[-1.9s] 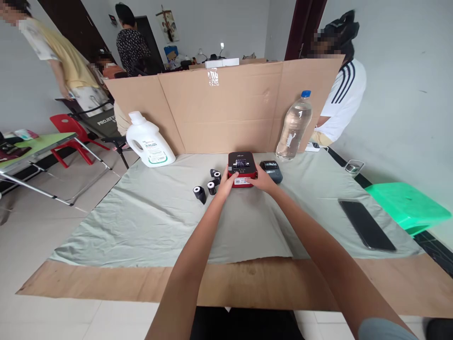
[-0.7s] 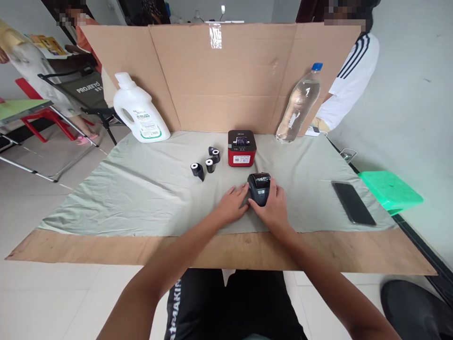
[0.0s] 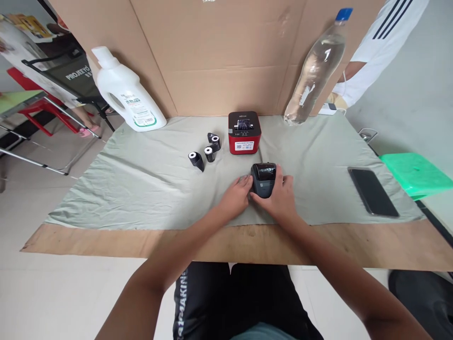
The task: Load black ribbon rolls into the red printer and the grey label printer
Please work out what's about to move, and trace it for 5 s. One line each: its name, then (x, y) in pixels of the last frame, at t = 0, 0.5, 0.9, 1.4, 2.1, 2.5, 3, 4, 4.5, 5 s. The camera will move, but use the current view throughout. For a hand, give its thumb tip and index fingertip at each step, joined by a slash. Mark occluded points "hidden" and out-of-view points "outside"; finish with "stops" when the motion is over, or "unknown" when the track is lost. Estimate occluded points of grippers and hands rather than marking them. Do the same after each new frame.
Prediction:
left hand: (245, 195)/(253, 179) (243, 191)/(255, 178) (242, 184)/(255, 178) (242, 192)/(251, 191) (243, 195)/(250, 191) (242, 186)/(243, 185) (245, 190)/(252, 189) (255, 198)/(259, 200) (257, 200)/(262, 200) (259, 211)/(260, 215)
right hand: (252, 194)/(277, 165) (252, 194)/(279, 165) (256, 190)/(281, 163) (267, 183)/(282, 164) (263, 185)/(273, 169) (266, 182)/(274, 170) (279, 174)/(275, 174) (275, 157)/(272, 162) (262, 148)/(274, 156) (267, 174)/(266, 172)

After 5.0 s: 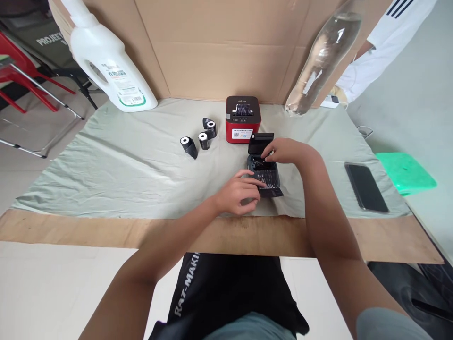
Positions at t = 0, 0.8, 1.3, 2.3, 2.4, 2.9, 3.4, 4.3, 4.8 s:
black ribbon roll with worn tail: (261, 163) (242, 156) (233, 151) (235, 162) (235, 161) (230, 163) (232, 161) (227, 159) (230, 158)
left hand: (254, 202)/(255, 206) (238, 163)/(237, 155) (226, 153)/(228, 150) (238, 172)/(238, 151) (238, 172)/(236, 151) (236, 168)/(235, 152) (238, 169)/(231, 144) stops
right hand: (264, 164)/(264, 162) (246, 164)/(244, 157) (236, 160)/(232, 151) (243, 156)/(237, 148) (244, 156)/(239, 147) (234, 153)/(235, 147) (230, 163)/(238, 159) (224, 161)/(233, 153) (225, 150)/(228, 153)

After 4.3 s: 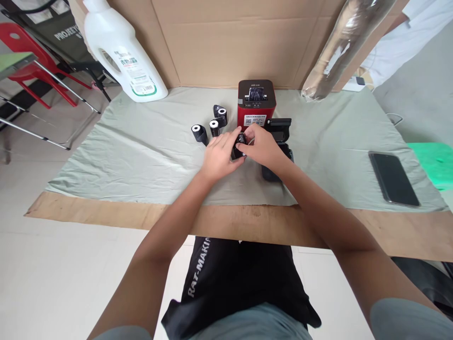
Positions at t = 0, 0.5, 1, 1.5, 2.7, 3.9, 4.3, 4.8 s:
black ribbon roll with worn tail: (240, 145) (243, 144) (244, 140) (241, 143) (226, 122) (231, 133) stops
black ribbon roll: (199, 133) (199, 133) (199, 133) (199, 133) (199, 133) (274, 143) (270, 159) (280, 149)
left hand: (248, 158)/(242, 129) (247, 157)/(242, 128) (243, 152)/(238, 127) (237, 151)/(239, 129) (252, 169)/(245, 175) (253, 157)/(253, 159) (266, 164)/(265, 153) (270, 183)/(264, 181)
right hand: (237, 148)/(246, 139) (238, 135)/(241, 139) (238, 130)/(243, 136) (240, 141)/(235, 132) (223, 132)/(231, 126) (283, 144)/(277, 142) (271, 165)/(264, 153) (280, 148)/(278, 149)

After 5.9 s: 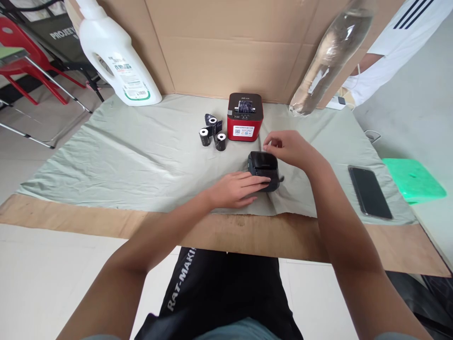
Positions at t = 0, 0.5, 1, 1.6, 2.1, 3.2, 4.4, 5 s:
red printer with black lid: (245, 116) (245, 116) (245, 116) (245, 116) (245, 116) (256, 143) (252, 154) (252, 153)
grey label printer: (264, 170) (264, 173) (264, 174) (270, 162) (276, 129) (283, 127) stops
left hand: (256, 196)/(270, 186) (248, 180)/(248, 183) (251, 196)/(250, 199) (252, 205)/(237, 206) (248, 197)/(235, 199) (232, 163)/(238, 136) (224, 171)/(233, 162) (220, 170)/(235, 161)
right hand: (265, 149)/(264, 151) (269, 163)/(264, 161) (283, 176)/(280, 166) (254, 163)/(275, 143) (261, 132)/(281, 116) (251, 162)/(273, 131) (251, 175)/(270, 144) (250, 176)/(271, 145)

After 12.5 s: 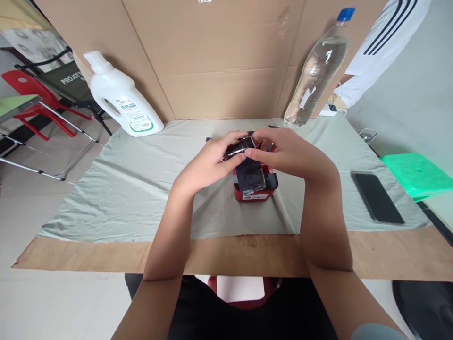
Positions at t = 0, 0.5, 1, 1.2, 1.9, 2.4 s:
black ribbon roll: (239, 147) (253, 158) (257, 165) (250, 164) (251, 168) (251, 168)
left hand: (249, 155)/(249, 144) (256, 162)/(250, 158) (243, 177)/(238, 173) (246, 196)/(237, 192) (247, 196)/(250, 189) (244, 195)/(249, 189)
right hand: (249, 152)/(249, 151) (262, 162)/(258, 159) (266, 166)/(260, 167) (259, 163)/(255, 164) (258, 157)/(256, 164) (285, 174)/(289, 187)

